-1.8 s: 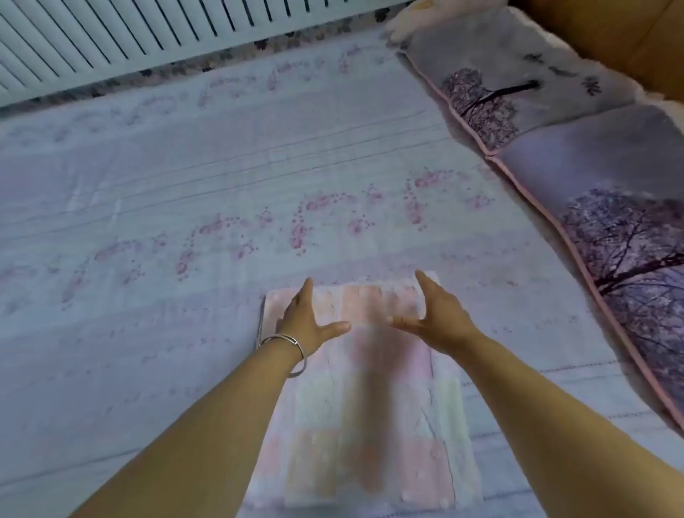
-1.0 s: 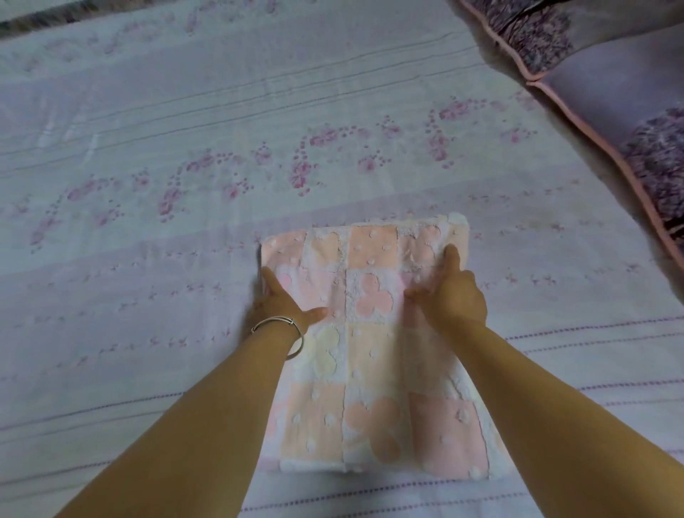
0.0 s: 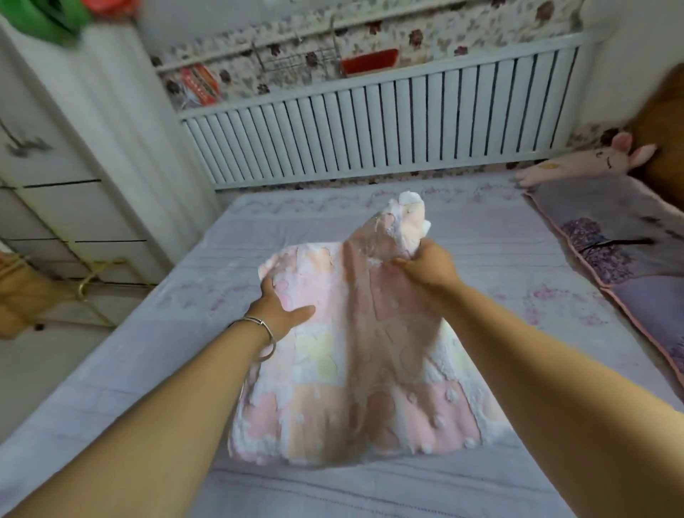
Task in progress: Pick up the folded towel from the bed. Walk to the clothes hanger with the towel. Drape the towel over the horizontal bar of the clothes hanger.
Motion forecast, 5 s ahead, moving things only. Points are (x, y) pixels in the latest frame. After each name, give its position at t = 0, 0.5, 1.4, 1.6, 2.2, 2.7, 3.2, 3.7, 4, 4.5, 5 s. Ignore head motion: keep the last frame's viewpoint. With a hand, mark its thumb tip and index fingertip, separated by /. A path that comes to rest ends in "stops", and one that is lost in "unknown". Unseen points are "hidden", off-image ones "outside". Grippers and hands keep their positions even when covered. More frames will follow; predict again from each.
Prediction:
pink and white patchwork towel: (358, 342) (9, 437) outside outside outside outside outside outside outside outside outside
left hand: (314, 303)/(271, 269) outside outside outside outside outside outside outside outside outside outside
right hand: (395, 257)/(408, 250) (48, 253)/(77, 229) outside outside outside outside outside outside outside outside outside

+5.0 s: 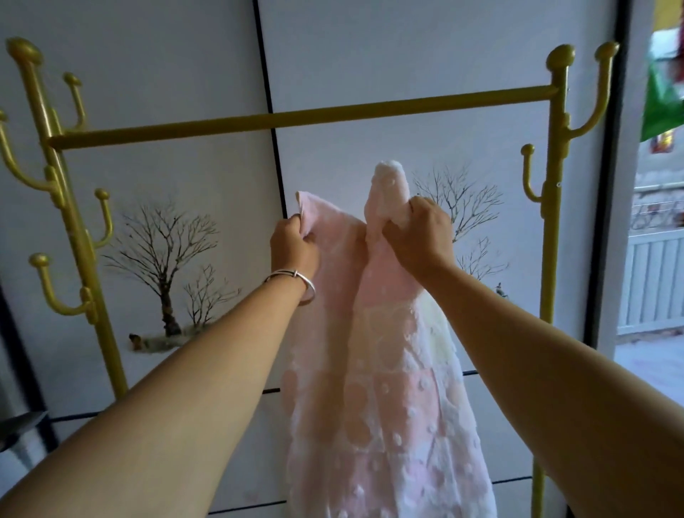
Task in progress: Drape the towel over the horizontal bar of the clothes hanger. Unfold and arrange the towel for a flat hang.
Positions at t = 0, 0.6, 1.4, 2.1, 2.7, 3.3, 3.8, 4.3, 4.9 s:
pink and white patchwork towel: (376, 368) (386, 333) (324, 287) (329, 229) (334, 220) (333, 214) (349, 213) (339, 208) (340, 213)
left hand: (300, 233)/(304, 227) (371, 190)/(368, 195) (289, 140)/(285, 139) (244, 51)/(243, 33) (273, 93)/(265, 85) (320, 117)/(318, 108) (311, 96)/(313, 98) (324, 93)/(333, 98) (343, 130)/(345, 124)
right hand: (391, 220)/(404, 226) (381, 188)/(377, 203) (389, 140)/(381, 143) (331, 109)/(347, 58) (324, 88)/(327, 91) (309, 106)/(320, 112) (357, 111)/(351, 100) (338, 95)/(338, 103) (333, 106)/(351, 98)

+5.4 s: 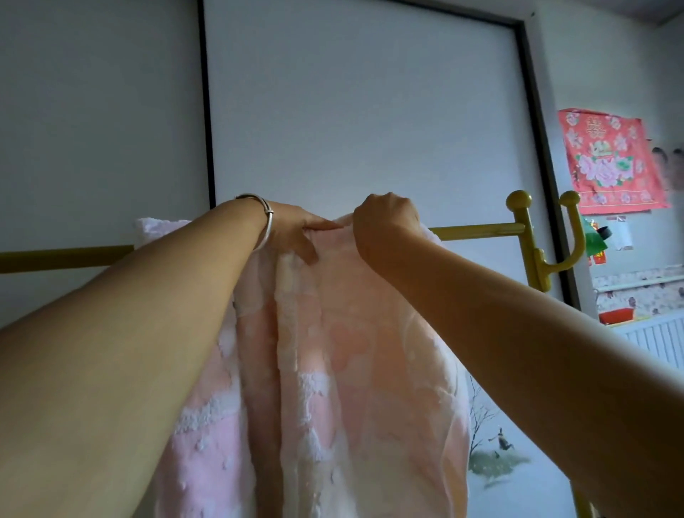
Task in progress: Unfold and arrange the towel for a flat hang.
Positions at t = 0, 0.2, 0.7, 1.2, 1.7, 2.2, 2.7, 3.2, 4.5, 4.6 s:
pink and white patchwork towel: (321, 374) (319, 371) (324, 363) (330, 373) (323, 375) (349, 395) (343, 387) (308, 382) (269, 386) (271, 391)
left hand: (315, 260)/(342, 227) (318, 262)/(340, 226) (309, 261)/(337, 228) (334, 251)/(344, 239) (339, 223)/(330, 233) (315, 223)/(305, 241) (323, 183)/(309, 196) (263, 198)/(249, 203) (116, 194)/(116, 178) (157, 225)/(147, 212)
right hand: (380, 222)/(374, 213) (387, 197)/(376, 192) (399, 204)/(393, 207) (369, 235)/(388, 242) (378, 213)/(374, 216) (326, 243)/(352, 233) (344, 209)/(350, 223) (336, 201)/(342, 206) (272, 207)/(260, 202) (276, 218)/(268, 218)

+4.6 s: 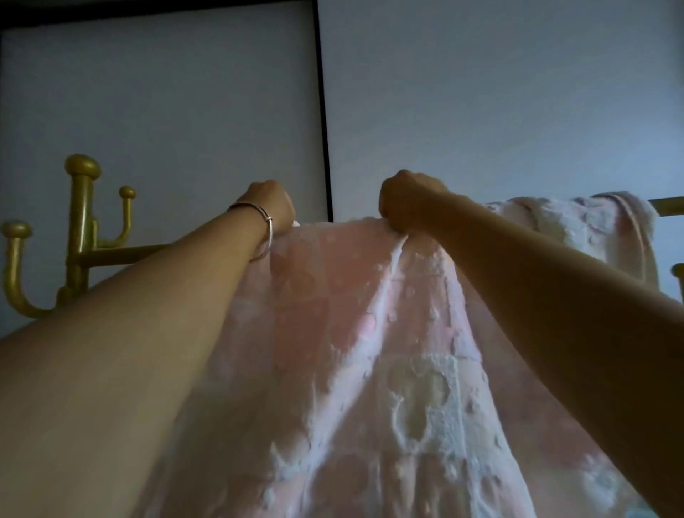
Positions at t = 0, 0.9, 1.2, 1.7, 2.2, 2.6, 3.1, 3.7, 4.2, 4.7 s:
pink and white patchwork towel: (390, 368) (400, 366) (405, 358) (404, 361) (411, 365) (394, 363) (401, 365) (395, 369) (394, 366) (400, 362)
left hand: (295, 220)/(286, 209) (297, 216)/(262, 209) (265, 191)/(250, 188) (280, 206)/(276, 211) (262, 237)/(273, 219) (231, 222)/(230, 210) (308, 257)/(263, 279) (288, 182)/(292, 189) (308, 232)/(307, 212) (384, 219)/(399, 182)
right hand: (394, 208)/(385, 209) (320, 217)/(341, 219) (314, 225)/(311, 233) (277, 233)/(301, 234) (309, 210)/(306, 217) (343, 197)/(336, 200) (342, 182)/(335, 196) (294, 197)/(301, 215) (346, 160)/(346, 181) (393, 182)/(407, 184)

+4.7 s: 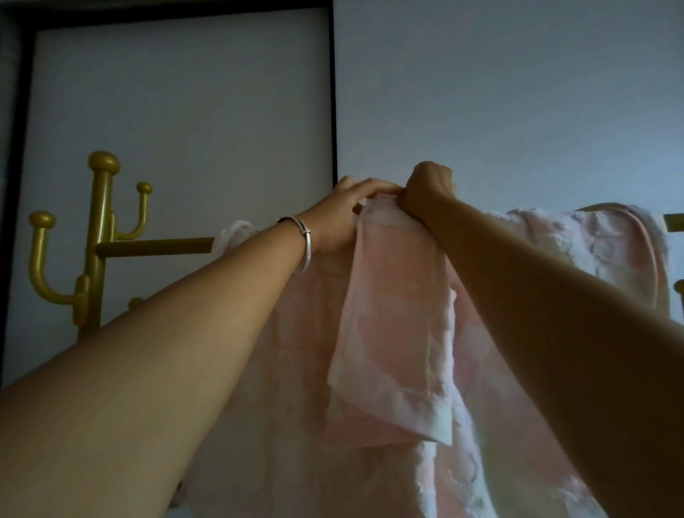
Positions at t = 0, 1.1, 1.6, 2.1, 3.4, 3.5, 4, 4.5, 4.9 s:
pink and white patchwork towel: (395, 363) (405, 377) (463, 377) (469, 358) (505, 346) (515, 352) (498, 363) (475, 359) (480, 358)
left hand: (386, 225)/(402, 190) (427, 244)/(475, 191) (497, 180)/(477, 191) (509, 195)/(533, 151) (564, 233)/(574, 161) (565, 212)/(573, 156) (554, 191)/(562, 195) (518, 222)/(553, 203) (527, 194)/(532, 190)
right hand: (397, 189)/(411, 191) (459, 225)/(451, 208) (502, 235)/(514, 223) (529, 192)/(546, 167) (592, 150)/(582, 160) (593, 169)/(588, 167) (478, 244)/(506, 205) (520, 233)/(499, 239) (516, 245)/(504, 244)

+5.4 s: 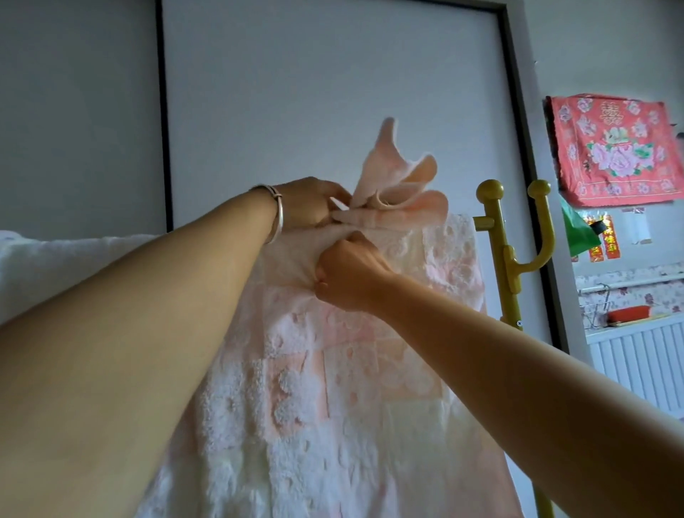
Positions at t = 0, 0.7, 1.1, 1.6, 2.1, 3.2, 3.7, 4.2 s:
pink and white patchwork towel: (294, 368) (289, 381) (276, 390) (269, 399) (251, 433) (235, 447) (243, 465) (232, 469)
left hand: (334, 225)/(354, 214) (329, 231)/(326, 224) (323, 230)/(316, 219) (323, 236)/(319, 228) (340, 294)/(340, 286) (184, 278)/(208, 281) (209, 327)/(214, 330) (122, 271)/(141, 244)
right hand: (315, 276)/(319, 275) (321, 298)/(329, 306) (315, 293)/(337, 306) (362, 225)/(356, 226) (371, 282)/(359, 284) (359, 297)/(354, 290) (218, 309)/(233, 268) (234, 295)/(222, 300)

